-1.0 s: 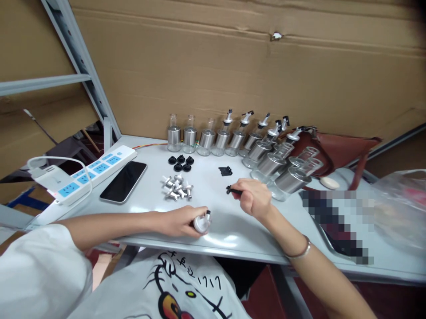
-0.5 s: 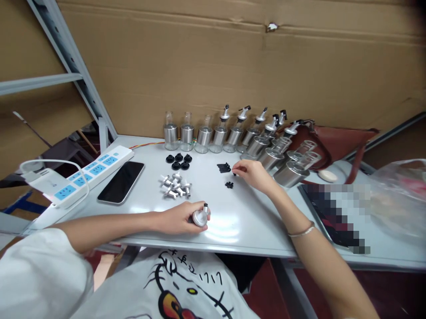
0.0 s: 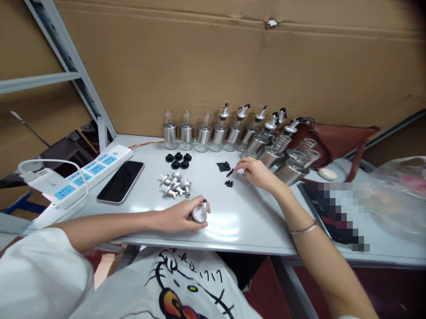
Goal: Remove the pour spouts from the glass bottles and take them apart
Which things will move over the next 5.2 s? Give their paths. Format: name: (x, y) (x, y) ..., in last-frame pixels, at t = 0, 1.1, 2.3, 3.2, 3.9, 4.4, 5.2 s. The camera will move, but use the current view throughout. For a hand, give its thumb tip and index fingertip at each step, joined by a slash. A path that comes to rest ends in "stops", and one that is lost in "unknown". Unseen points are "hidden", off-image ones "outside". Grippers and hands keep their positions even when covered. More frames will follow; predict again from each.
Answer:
black spout lever: (230, 173) (221, 170) (224, 171) stops
small black spout tip: (204, 201) (206, 203) (206, 203) (206, 203) (197, 194) (206, 199) (217, 189)
left hand: (207, 226)/(206, 215) (207, 227)/(208, 216) (207, 227)/(208, 216) (207, 227)/(208, 216) (209, 225)/(206, 217) (208, 232)/(204, 223) (209, 237)/(206, 224)
right hand: (247, 170)/(233, 173) (231, 172)/(223, 168) (234, 172)/(227, 172) (232, 173)/(226, 170) (208, 194)/(195, 188) (208, 197)/(207, 208) (218, 187)/(219, 194)

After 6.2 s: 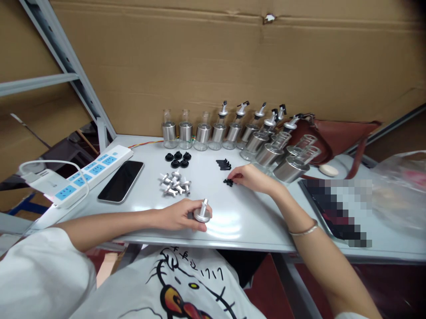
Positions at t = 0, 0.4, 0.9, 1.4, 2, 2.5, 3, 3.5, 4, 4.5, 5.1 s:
silver pour spout: (202, 213) (203, 212) (203, 212) (202, 213) (202, 213) (202, 213) (202, 212) (205, 212) (205, 229) (208, 232) (210, 218)
black rubber stopper: hidden hidden hidden hidden hidden hidden hidden hidden (198, 227) (200, 230) (198, 216)
left hand: (208, 231)/(207, 219) (208, 229)/(208, 219) (207, 231)/(209, 221) (207, 230)/(210, 221) (207, 230)/(210, 221) (209, 230)/(210, 221) (209, 228)/(207, 219) (208, 225)/(203, 223) (203, 235)/(197, 243) (204, 227)/(196, 248) (201, 220)/(186, 222)
right hand: (236, 179)/(227, 182) (239, 184)/(222, 179) (230, 186)/(222, 184) (238, 185)/(225, 182) (232, 186)/(221, 185) (224, 188)/(223, 187) (221, 187)/(224, 182) (199, 203)/(215, 213) (209, 229)/(222, 232) (202, 252)/(225, 232) (223, 234)/(227, 217)

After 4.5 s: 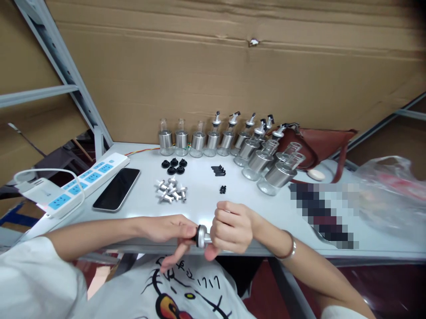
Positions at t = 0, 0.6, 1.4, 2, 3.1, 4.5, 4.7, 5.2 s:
silver pour spout: (203, 237) (205, 223) (211, 186) (199, 188) (186, 192) (181, 192) stops
black rubber stopper: (195, 236) (193, 221) (164, 165) (166, 168) stops
left hand: (199, 231)/(191, 253) (196, 225)/(182, 228) (158, 169)/(159, 167) (162, 167)/(167, 167) (178, 204)/(189, 191) (199, 259)/(206, 251) stops
right hand: (197, 257)/(220, 237) (217, 238)/(221, 221) (216, 188)/(213, 187) (206, 191)/(201, 193) (200, 208)/(189, 196) (185, 150)/(180, 146) (186, 145)/(182, 143) (211, 122)/(215, 118)

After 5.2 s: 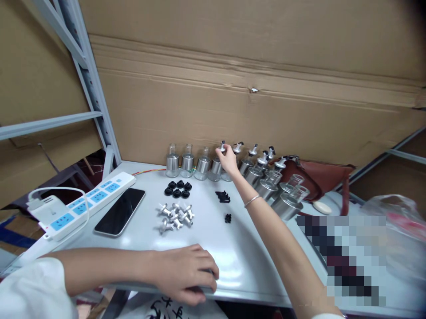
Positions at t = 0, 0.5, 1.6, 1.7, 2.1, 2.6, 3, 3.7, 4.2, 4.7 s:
glass bottle with steel sleeve: (216, 167) (227, 162) (210, 252) (210, 252) (211, 250) (214, 247) (213, 245) (230, 178) (219, 169) (218, 171)
silver pour spout: (223, 149) (241, 140) (222, 227) (222, 225) (221, 218) (226, 199) (250, 227) (257, 143) (233, 144) (232, 162)
black spout lever: (224, 142) (244, 132) (224, 215) (223, 214) (221, 204) (230, 188) (253, 210) (260, 131) (234, 137) (234, 156)
left hand: (204, 305)/(212, 293) (209, 310)/(216, 288) (214, 278)/(220, 225) (214, 280)/(223, 230) (216, 283)/(225, 241) (213, 284)/(220, 234) (211, 280)/(218, 234) (210, 259)/(214, 230) (206, 259)/(215, 235) (209, 255)/(213, 230)
right hand: (217, 149)/(221, 146) (236, 140)/(237, 136) (225, 236)/(211, 224) (225, 236)/(211, 224) (227, 222)/(213, 220) (231, 198)/(220, 199) (251, 240)/(240, 220) (249, 138)/(252, 138) (226, 142)/(229, 142) (228, 164)/(230, 163)

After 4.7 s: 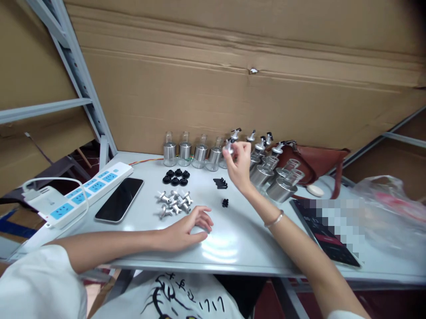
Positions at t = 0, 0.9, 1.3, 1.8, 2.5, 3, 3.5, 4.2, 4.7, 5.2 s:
silver pour spout: (229, 148) (198, 217) (199, 217) (201, 224) (202, 226) (204, 243) (203, 235) stops
black spout lever: (231, 141) (206, 212) (205, 211) (206, 214) (205, 211) (214, 214) (227, 184) (227, 193) (225, 190) (224, 188)
small black spout tip: hidden hidden hidden hidden hidden (209, 231) (208, 221) stops
left hand: (207, 236)/(211, 214) (209, 226)/(195, 213) (212, 233)/(205, 220) (211, 237)/(204, 232) (211, 240)/(208, 235) (210, 251)/(208, 243) (209, 248)/(208, 241) stops
right hand: (225, 150)/(227, 149) (200, 220)/(204, 217) (200, 220)/(201, 209) (203, 220)/(212, 216) (205, 219)/(213, 216) (219, 212)/(214, 218) (228, 179)/(227, 182) (236, 191)/(229, 195) (233, 188)/(223, 191) (233, 186)/(222, 188)

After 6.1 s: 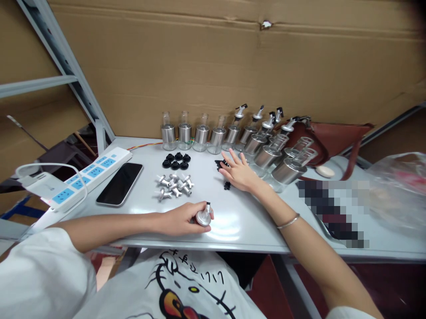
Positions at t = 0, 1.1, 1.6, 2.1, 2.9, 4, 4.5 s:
small black spout tip: (208, 204) (206, 199) (206, 204) (207, 201) (221, 168) (227, 176) (228, 181)
left hand: (210, 230)/(211, 222) (211, 230)/(209, 218) (207, 230)/(207, 222) (210, 224)/(212, 217) stops
right hand: (221, 170)/(220, 165) (212, 188)/(205, 184) (206, 202)/(205, 201) (210, 200)/(205, 200) (221, 170)/(223, 174) (228, 177)/(228, 179) (224, 170)/(227, 180)

